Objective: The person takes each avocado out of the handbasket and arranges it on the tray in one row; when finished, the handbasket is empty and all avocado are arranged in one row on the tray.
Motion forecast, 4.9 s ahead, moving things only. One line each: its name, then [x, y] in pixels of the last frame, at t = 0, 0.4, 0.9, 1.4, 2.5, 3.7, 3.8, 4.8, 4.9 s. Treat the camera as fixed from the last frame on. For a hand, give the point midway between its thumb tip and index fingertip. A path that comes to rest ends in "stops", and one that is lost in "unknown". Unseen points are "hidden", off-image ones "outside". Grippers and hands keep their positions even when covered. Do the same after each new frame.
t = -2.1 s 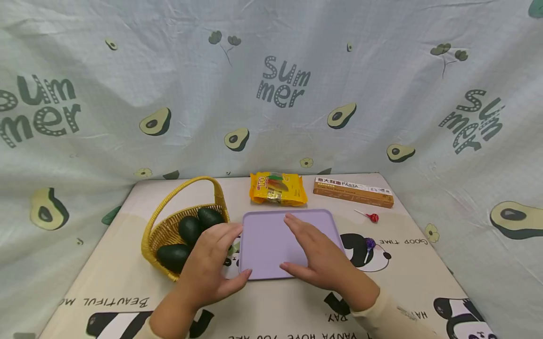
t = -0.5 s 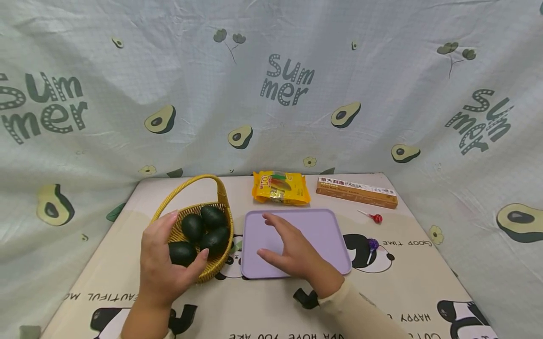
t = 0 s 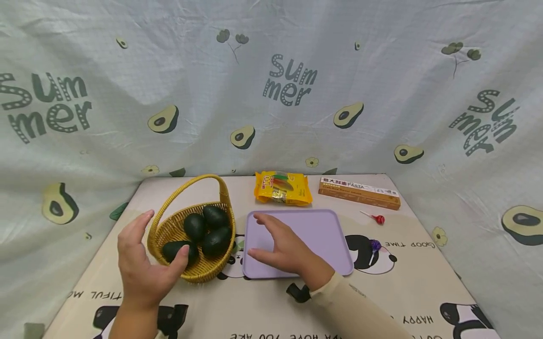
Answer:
dark green avocado: [216, 217] [216, 217] [216, 217] [216, 217] [216, 217] [206, 216] stops
left hand: [163, 230] [151, 227] [147, 233] [151, 240] [154, 249] stops
right hand: [247, 231] [238, 230] [226, 224] [219, 220] [205, 214] [200, 218] stops

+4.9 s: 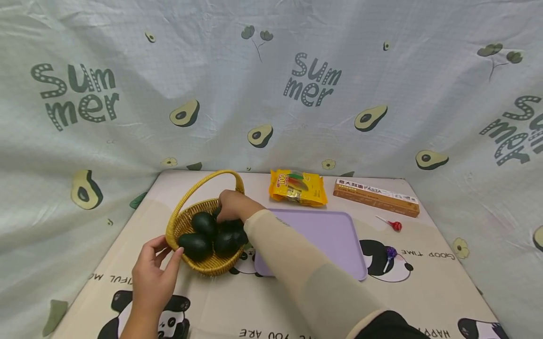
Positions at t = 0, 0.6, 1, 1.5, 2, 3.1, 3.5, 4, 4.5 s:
dark green avocado: [221, 215] [228, 215] [233, 214] [247, 212] [259, 212] [267, 226] [267, 233] stops
right hand: [216, 216] [218, 208] [224, 208] [236, 204] [247, 214] [258, 225] [259, 229] [260, 229] [264, 227]

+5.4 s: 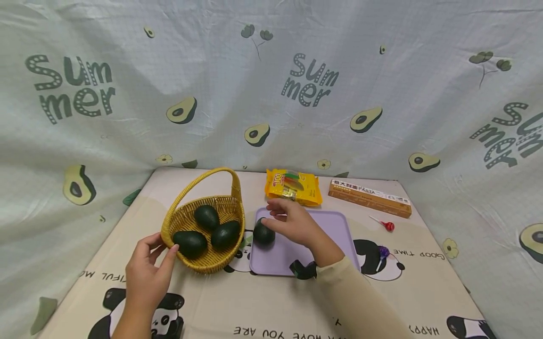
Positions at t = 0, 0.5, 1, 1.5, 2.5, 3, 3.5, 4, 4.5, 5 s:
dark green avocado: [226, 235] [226, 235] [226, 235] [226, 235] [226, 235] [226, 238] [220, 239] [215, 234] [208, 227] [210, 221]
right hand: [260, 212] [244, 214] [230, 218] [220, 218] [212, 226] [213, 236] [212, 243] [200, 232] [191, 223] [197, 220]

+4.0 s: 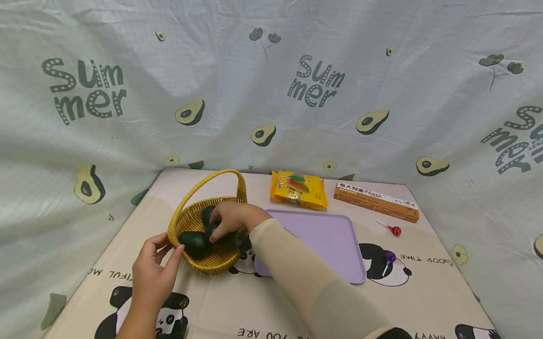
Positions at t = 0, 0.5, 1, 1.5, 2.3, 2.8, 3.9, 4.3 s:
dark green avocado: [221, 234] [214, 227] [217, 221] [230, 219] [258, 216] [277, 213] [292, 215] [293, 224]
right hand: [206, 233] [197, 223] [203, 220] [217, 220] [250, 218] [266, 205] [279, 213] [282, 220]

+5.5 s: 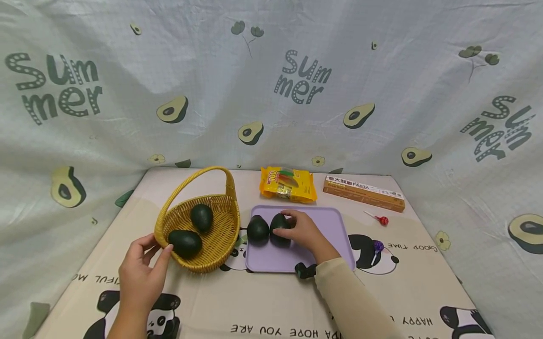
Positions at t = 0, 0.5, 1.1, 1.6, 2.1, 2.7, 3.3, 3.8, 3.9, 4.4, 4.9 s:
right hand: [273, 221] [273, 221] [278, 214] [272, 209] [253, 210] [233, 208] [214, 209] [198, 209] [196, 208] [191, 208] [191, 212]

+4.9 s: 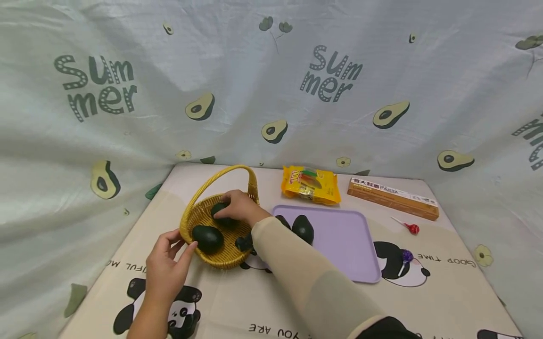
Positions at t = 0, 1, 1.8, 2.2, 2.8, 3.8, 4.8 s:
dark green avocado: [223, 217] [225, 214] [240, 210] [250, 208] [269, 206] [303, 204] [324, 214]
right hand: [213, 208] [216, 207] [231, 204] [240, 203] [259, 201] [296, 199] [313, 209]

